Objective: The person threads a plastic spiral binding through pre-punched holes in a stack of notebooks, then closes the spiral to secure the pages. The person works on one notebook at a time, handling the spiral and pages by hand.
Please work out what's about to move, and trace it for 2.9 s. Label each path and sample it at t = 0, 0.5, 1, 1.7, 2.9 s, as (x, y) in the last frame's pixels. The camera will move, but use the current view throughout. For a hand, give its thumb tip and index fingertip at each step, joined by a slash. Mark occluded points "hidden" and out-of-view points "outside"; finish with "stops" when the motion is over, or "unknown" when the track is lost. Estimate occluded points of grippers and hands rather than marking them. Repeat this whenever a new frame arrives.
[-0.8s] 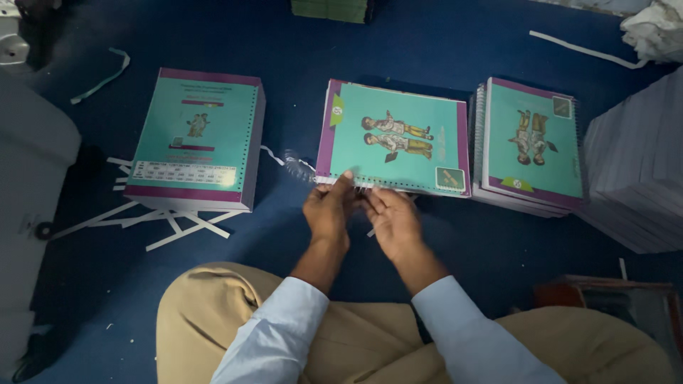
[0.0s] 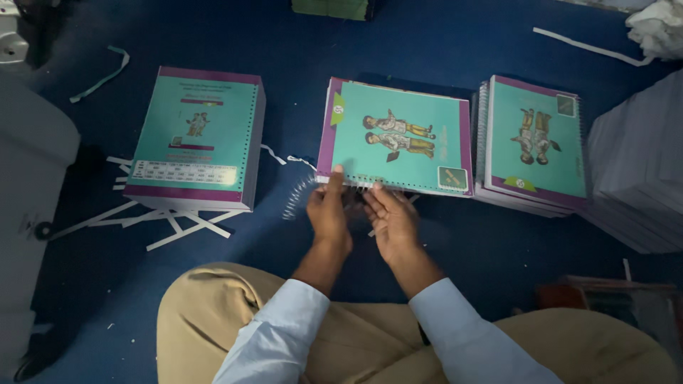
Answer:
clear plastic spiral coil: (318, 181) (323, 182) (326, 183) (329, 185) (332, 184)
left hand: (337, 172)/(339, 186) (334, 168)/(335, 184) (335, 168)/(335, 182) stops
right hand: (379, 188)/(379, 184) (400, 191)/(384, 187) (407, 191)/(387, 191) (406, 190)/(388, 186) (406, 181)/(388, 191)

